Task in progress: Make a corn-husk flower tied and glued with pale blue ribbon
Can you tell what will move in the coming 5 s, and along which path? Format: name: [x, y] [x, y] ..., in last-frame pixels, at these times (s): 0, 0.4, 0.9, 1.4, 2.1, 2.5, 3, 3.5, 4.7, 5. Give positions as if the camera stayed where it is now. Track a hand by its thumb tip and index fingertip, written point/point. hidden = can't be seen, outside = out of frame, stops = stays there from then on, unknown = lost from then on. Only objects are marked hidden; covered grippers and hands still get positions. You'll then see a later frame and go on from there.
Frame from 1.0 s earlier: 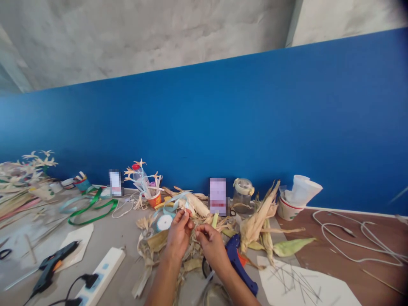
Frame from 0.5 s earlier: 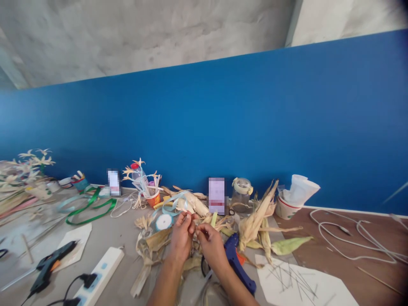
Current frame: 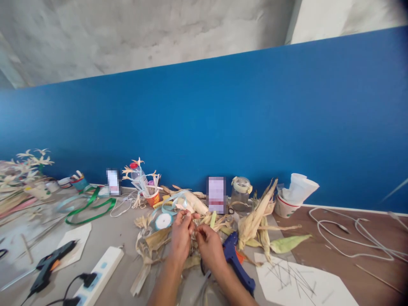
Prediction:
small corn-husk flower: [193, 218] [199, 219] [189, 224] [183, 232] [179, 230] [176, 227] [178, 226] [184, 218] [177, 219] [160, 216]
left hand: [192, 212]/[190, 214] [198, 215]/[195, 213] [188, 219]/[186, 219] [181, 238]/[186, 235] [178, 233]/[181, 231] [175, 228]/[176, 224] [178, 227]/[179, 225] [187, 222]/[189, 225] [179, 224]/[180, 225] [163, 220]/[167, 221]
right hand: [199, 233]/[194, 235] [198, 233]/[194, 236] [198, 232]/[195, 236] [204, 226]/[203, 230] [201, 229]/[199, 233] [196, 234]/[194, 236] [195, 246]/[192, 250] [204, 239]/[200, 238] [208, 227]/[209, 233] [193, 205]/[192, 207]

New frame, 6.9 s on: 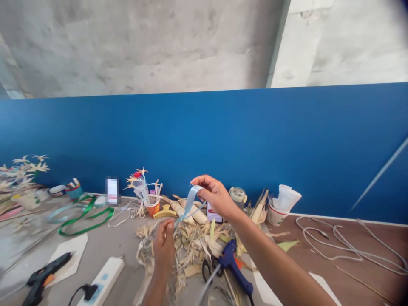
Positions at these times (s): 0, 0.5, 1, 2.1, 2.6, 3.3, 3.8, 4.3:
length of pale blue ribbon: [191, 197] [198, 215] [184, 271] [235, 182] [268, 169] [241, 183] [203, 213] [205, 219]
left hand: [173, 224]/[173, 222] [171, 208]/[173, 214] [187, 227]/[187, 221] [172, 227]/[168, 211] [166, 207]/[167, 206] [207, 271]/[212, 273] [197, 239]/[200, 240] [201, 247]/[204, 250]
right hand: [197, 190]/[193, 185] [205, 207]/[198, 198] [183, 280]/[160, 269] [249, 190]/[246, 177] [280, 179]/[288, 166] [248, 153]/[254, 143] [220, 202]/[215, 192] [213, 231]/[207, 234]

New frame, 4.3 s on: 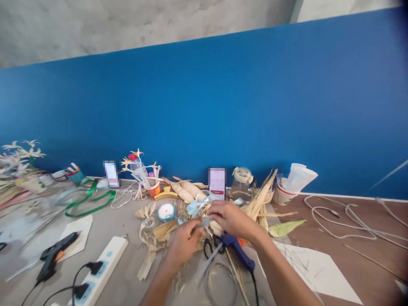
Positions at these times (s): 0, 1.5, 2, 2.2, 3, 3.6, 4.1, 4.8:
length of pale blue ribbon: [200, 208] [219, 204] [205, 211] [208, 202] stops
black-handled scissors: [210, 242] [210, 242] [210, 242] [210, 242] [208, 246] [209, 247] [209, 245] [221, 231]
left hand: [200, 228]/[204, 231] [191, 222]/[195, 223] [188, 221]/[192, 220] [188, 220]/[191, 220] [186, 217]/[188, 219] [188, 220]/[189, 221] [188, 220]/[188, 221] [188, 219]/[189, 214]
right hand: [213, 214]/[206, 217] [202, 221]/[193, 221] [215, 210]/[208, 204] [217, 213]/[212, 203] [213, 250]/[211, 256] [213, 254]/[212, 254] [212, 249]/[213, 239] [218, 225]/[215, 216]

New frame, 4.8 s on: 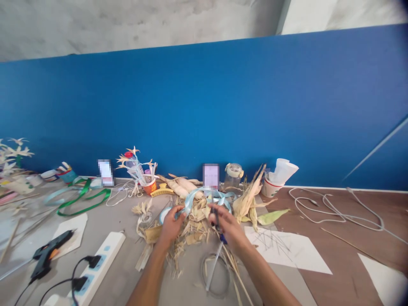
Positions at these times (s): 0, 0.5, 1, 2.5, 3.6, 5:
black-handled scissors: [215, 218] [204, 220] [195, 235] [190, 230] [194, 229] [195, 229]
left hand: [184, 212]/[185, 208] [182, 209]/[184, 212] [179, 207]/[178, 205] [179, 217]/[183, 206] [183, 217]/[183, 221] [184, 218]/[182, 224]
right hand: [212, 213]/[209, 206] [197, 222]/[196, 215] [190, 238]/[187, 239] [192, 242]/[184, 239] [198, 238]/[189, 238] [198, 236]/[192, 240]

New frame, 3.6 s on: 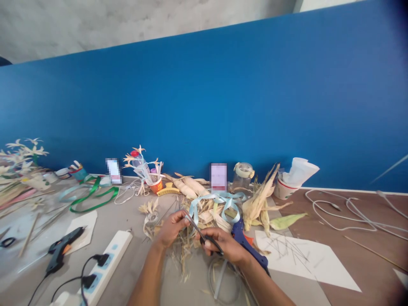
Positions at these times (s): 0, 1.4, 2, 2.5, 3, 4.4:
left hand: [190, 219]/[189, 223] [191, 221]/[189, 226] [192, 221]/[190, 225] [192, 224]/[190, 228] [190, 225]/[189, 228] [192, 226]/[189, 232]
right hand: [205, 244]/[196, 241] [205, 242]/[199, 245] [203, 240]/[199, 244] [204, 241]/[201, 245] [206, 241]/[201, 246] [209, 242]/[205, 248]

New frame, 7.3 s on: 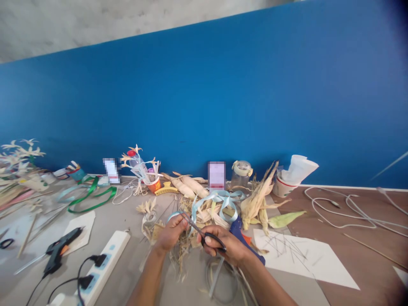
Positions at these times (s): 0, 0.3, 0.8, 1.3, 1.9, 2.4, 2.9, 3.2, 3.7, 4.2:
length of pale blue ribbon: hidden [212, 197] [212, 197] [208, 199] [203, 203] [197, 206] [203, 205] [248, 199] [222, 231] [216, 232]
black-handled scissors: [202, 234] [202, 235] [204, 234] [218, 231] [204, 262] [197, 276] stops
spool of pale blue ribbon: [173, 218] [173, 218] [173, 218] [181, 223] [180, 225] [181, 225] [173, 222] stops
right hand: [206, 239]/[201, 245] [204, 245]/[203, 248] [206, 246]/[206, 249] [214, 234]/[209, 230] [209, 266]/[206, 257] [205, 228]/[199, 224] [201, 210]/[196, 213] [313, 178]/[317, 178] [220, 224]/[218, 226] [211, 222]/[211, 226]

